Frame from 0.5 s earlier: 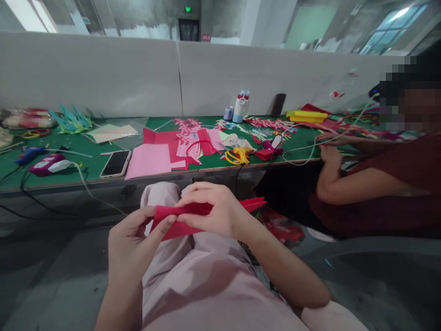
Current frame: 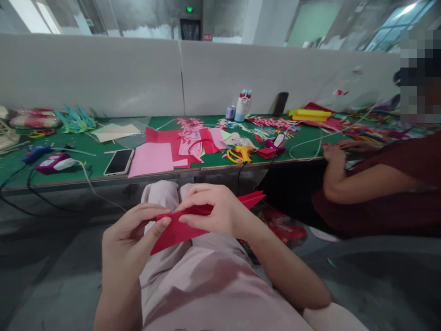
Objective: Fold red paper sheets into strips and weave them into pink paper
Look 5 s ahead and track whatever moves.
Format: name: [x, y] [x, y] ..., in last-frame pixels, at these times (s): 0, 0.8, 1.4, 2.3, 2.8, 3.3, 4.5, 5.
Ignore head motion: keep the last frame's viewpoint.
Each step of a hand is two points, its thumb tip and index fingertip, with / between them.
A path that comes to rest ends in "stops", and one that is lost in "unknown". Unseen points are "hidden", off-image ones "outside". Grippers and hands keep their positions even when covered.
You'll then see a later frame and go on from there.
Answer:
red paper sheet: [196, 215] [181, 221] [178, 221] [199, 191] [219, 175] [197, 198] [210, 227] [210, 227]
left hand: [168, 216]/[168, 215] [119, 212]/[113, 210] [117, 220]/[110, 217] [160, 223]/[163, 224] [200, 236]/[199, 215] [181, 197]/[175, 167] [178, 196]/[182, 201] unknown
right hand: [181, 219]/[175, 215] [243, 197]/[240, 195] [240, 192]/[239, 194] [226, 186]/[224, 194] [223, 184]/[221, 179] [212, 219]/[214, 217] [183, 196]/[180, 193] [184, 196]/[182, 193]

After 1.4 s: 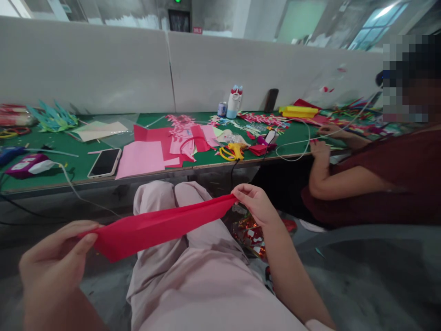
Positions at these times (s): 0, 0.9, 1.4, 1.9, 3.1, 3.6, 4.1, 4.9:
red paper sheet: [169, 225] [191, 192] [211, 175] [189, 199] [201, 233] stops
left hand: [101, 229]/[93, 226] [150, 229]/[153, 229] [193, 238]/[191, 216] [171, 200]/[163, 170] [166, 201]/[171, 206] unknown
right hand: [233, 191]/[232, 194] [218, 186]/[216, 194] [216, 183]/[213, 178] [205, 221]/[206, 219] [171, 201]/[169, 198] [172, 202]/[171, 198] [173, 198]/[175, 195] [178, 203]/[179, 196]

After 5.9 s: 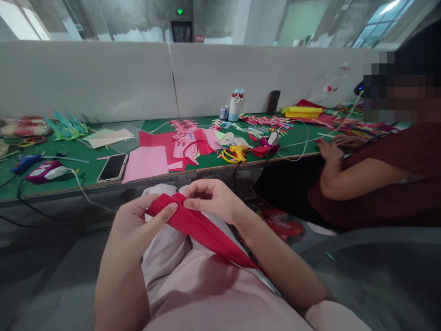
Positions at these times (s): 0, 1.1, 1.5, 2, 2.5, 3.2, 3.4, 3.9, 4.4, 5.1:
red paper sheet: [201, 229] [199, 228] [198, 228] [196, 228] [195, 227] [194, 227] [193, 227] [180, 208] [191, 212] [183, 215]
left hand: [174, 204]/[174, 206] [173, 201]/[173, 207] [170, 200]/[168, 204] [167, 199]/[165, 202] [165, 199]/[163, 200] [165, 196]/[163, 198] [165, 195]/[162, 198] [144, 189]/[138, 181] [180, 197]/[182, 194] [172, 197]/[170, 190]
right hand: [182, 207]/[185, 200] [186, 210]/[189, 203] [186, 211]/[189, 205] [187, 215]/[188, 208] [186, 211]/[190, 206] [188, 212]/[190, 209] [190, 213]/[191, 208] [191, 193]/[195, 194] [185, 195]/[189, 194] [173, 197]/[179, 195]

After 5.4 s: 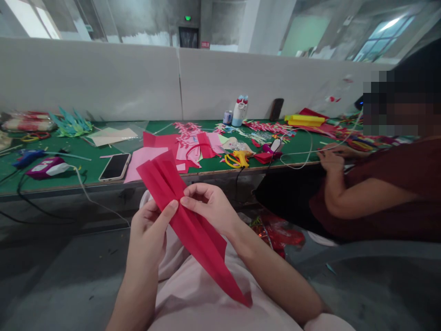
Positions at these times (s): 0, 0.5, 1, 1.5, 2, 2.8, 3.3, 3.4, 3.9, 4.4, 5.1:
red paper sheet: [187, 221] [185, 218] [182, 212] [185, 215] [185, 215] [185, 211] [187, 214] [187, 214] [184, 210] [181, 207] [178, 202]
narrow red paper strip: hidden hidden hidden hidden hidden hidden [172, 197] [175, 186] [162, 210] [201, 216] [199, 237]
right hand: [180, 201]/[184, 198] [181, 204]/[185, 201] [183, 207]/[186, 202] [185, 204]/[187, 200] [185, 206]/[188, 203] [185, 205]/[189, 202] [187, 209]/[190, 204] [188, 207]/[190, 203] [186, 211]/[190, 206] [187, 215]/[188, 208] [186, 215]/[188, 212]

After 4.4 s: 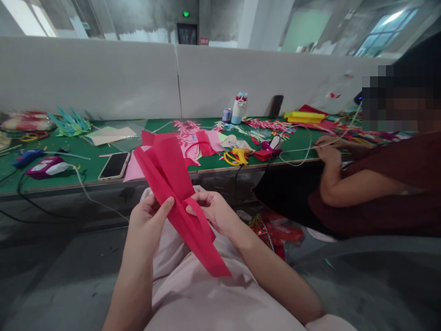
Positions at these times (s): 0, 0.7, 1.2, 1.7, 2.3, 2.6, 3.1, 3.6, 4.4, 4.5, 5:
red paper sheet: [179, 204] [177, 200] [178, 200] [173, 195] [171, 191] [181, 198] [181, 195] [184, 197] [194, 211] [195, 219] [195, 211]
narrow red paper strip: [199, 213] [197, 233] [198, 235] [184, 229] [182, 227] [183, 222] [182, 228] [181, 226] [197, 235] [179, 225] hidden
left hand: [174, 197]/[173, 192] [172, 196]/[170, 191] [171, 195]/[170, 191] [170, 194]/[167, 190] [167, 190]/[163, 188] [185, 206]/[183, 199] [187, 209]/[185, 204] [188, 207]/[187, 202] [195, 213]/[193, 209] [198, 216]/[194, 214] [191, 208]/[190, 208]
right hand: [186, 212]/[186, 206] [185, 212]/[187, 210] [188, 213]/[190, 211] [188, 216]/[188, 212] [188, 217]/[187, 214] [190, 207]/[192, 204] [187, 210]/[191, 207] [187, 204]/[187, 200] [191, 212]/[186, 201] [191, 200]/[189, 199] [203, 192]/[207, 200]

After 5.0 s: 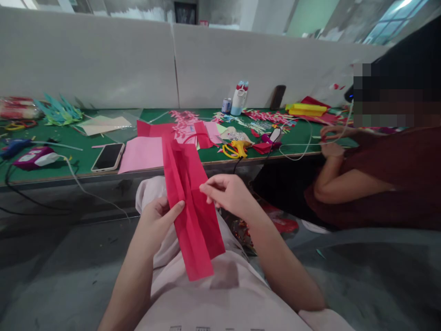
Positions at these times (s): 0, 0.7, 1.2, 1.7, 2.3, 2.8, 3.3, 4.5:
red paper sheet: [192, 204] [188, 203] [186, 200] [185, 198] [182, 194] [183, 186] stops
right hand: [200, 185]/[204, 193] [189, 204]/[194, 205] [189, 207]/[194, 208] [190, 209]/[194, 209] [191, 210]/[195, 210] [191, 207]/[194, 207] [191, 208]/[193, 205] [193, 211]/[195, 207]

